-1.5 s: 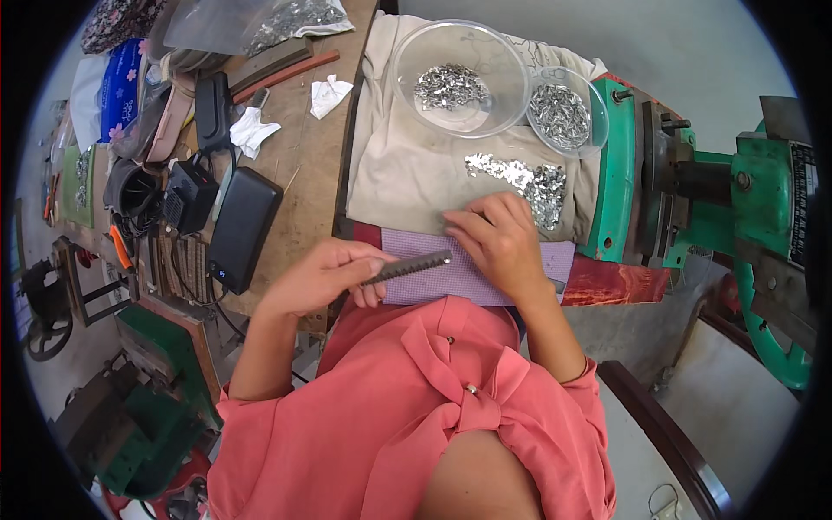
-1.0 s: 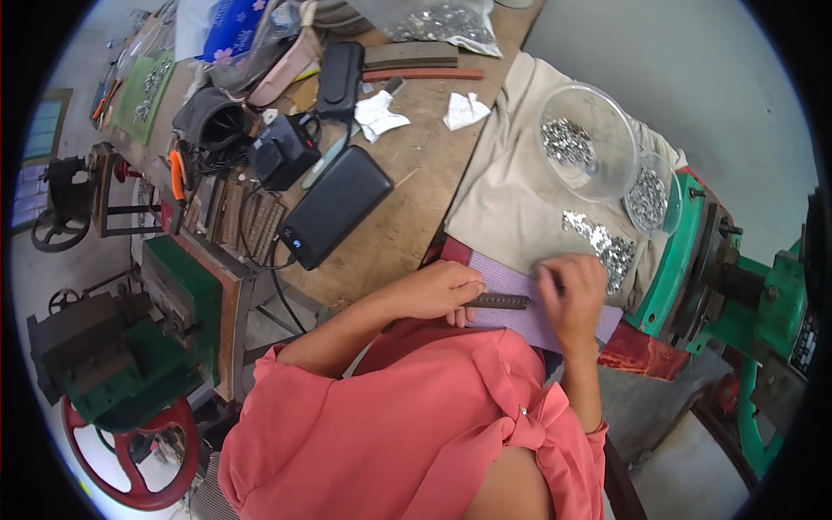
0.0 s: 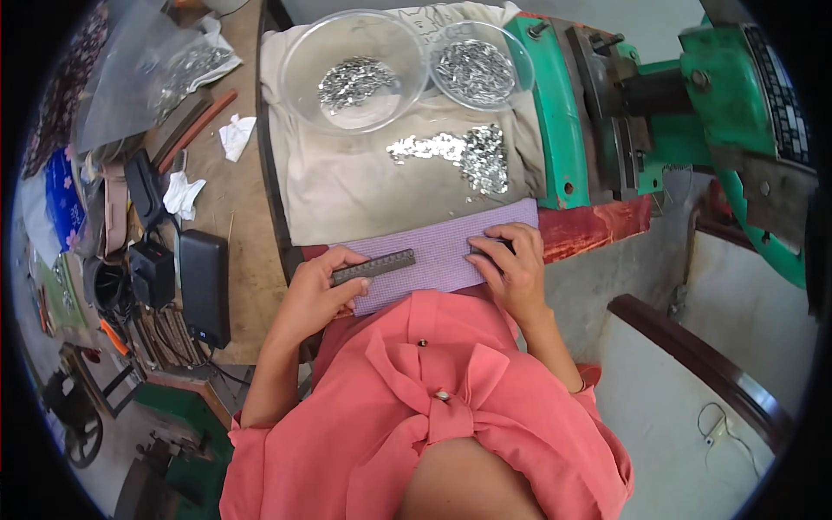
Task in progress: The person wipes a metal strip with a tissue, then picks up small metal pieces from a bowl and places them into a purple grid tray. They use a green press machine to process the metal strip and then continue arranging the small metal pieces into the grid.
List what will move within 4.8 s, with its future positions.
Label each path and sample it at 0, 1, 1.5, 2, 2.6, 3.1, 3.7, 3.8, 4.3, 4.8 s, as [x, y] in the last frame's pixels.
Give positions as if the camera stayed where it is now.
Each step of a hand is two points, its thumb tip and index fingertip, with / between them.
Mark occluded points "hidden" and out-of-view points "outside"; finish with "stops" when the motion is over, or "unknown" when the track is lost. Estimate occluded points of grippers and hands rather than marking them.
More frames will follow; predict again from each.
dark slotted metal bar: [373, 266] [439, 249] [435, 250] [434, 261] [442, 257] stops
thin metal strip: hidden hidden hidden hidden [454, 219] [472, 218] [484, 222] [485, 222] [470, 227] [459, 223]
left hand: [366, 284]/[365, 266] [407, 264]/[400, 243] [412, 265]/[406, 247] [429, 266]/[426, 253] [422, 243]/[425, 224] [444, 237]/[448, 222] [458, 246]/[463, 232] [460, 247]/[465, 232] [463, 241]/[469, 223] [451, 237]/[454, 223]
right hand: [474, 259]/[478, 240] [472, 252]/[474, 236] [467, 252]/[471, 237] [471, 263]/[474, 254] [501, 204]/[490, 202] [520, 202]/[504, 205] [536, 210]/[525, 209] [533, 210]/[522, 209] [486, 223]/[477, 219] [464, 226]/[467, 220]

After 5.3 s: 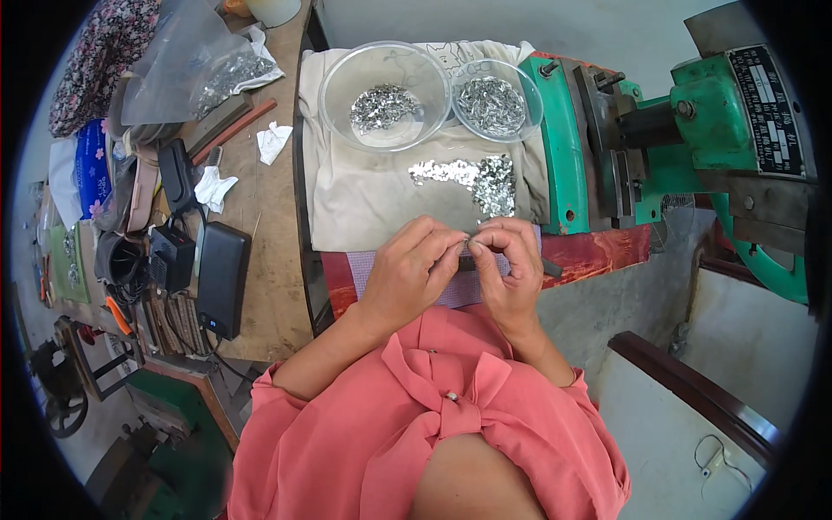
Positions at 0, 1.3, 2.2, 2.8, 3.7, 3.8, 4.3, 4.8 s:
thin metal strip: [468, 239] [462, 236] [463, 237] [468, 257] hidden hidden hidden hidden
left hand: [451, 247]/[458, 234] [447, 246]/[451, 235] [442, 247]/[446, 235] [450, 263]/[450, 256] [468, 280]/[474, 274] [469, 281]/[474, 275] [479, 289]/[485, 286] [468, 273]/[473, 268]
right hand: [470, 244]/[479, 237] [466, 244]/[475, 240] [479, 240]/[476, 234] [485, 257]/[478, 258] [491, 305]/[490, 298] [495, 310]/[494, 302] [513, 299]/[511, 293] [502, 289]/[501, 283]

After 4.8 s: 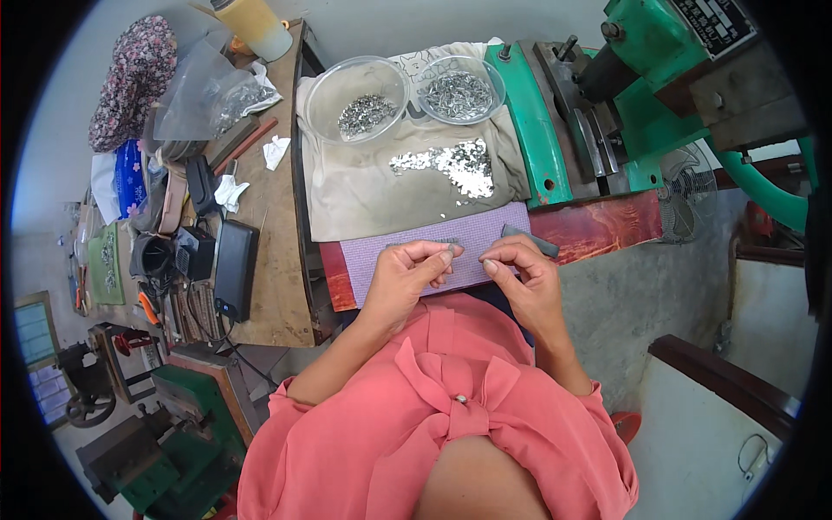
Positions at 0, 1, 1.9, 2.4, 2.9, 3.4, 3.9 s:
dark slotted metal bar: [426, 243] hidden [413, 242] stops
left hand: [448, 251]/[456, 248] [450, 236]/[457, 233] [397, 209]/[419, 194] [390, 212]/[410, 196] [389, 219]/[404, 207] [375, 254]/[380, 236] [400, 264]/[400, 241]
right hand: [485, 265]/[484, 260] [466, 238]/[460, 222] [440, 241]/[443, 232] [407, 258]/[405, 251] [457, 212]/[457, 181] [438, 212]/[436, 170] [431, 209]/[421, 185]

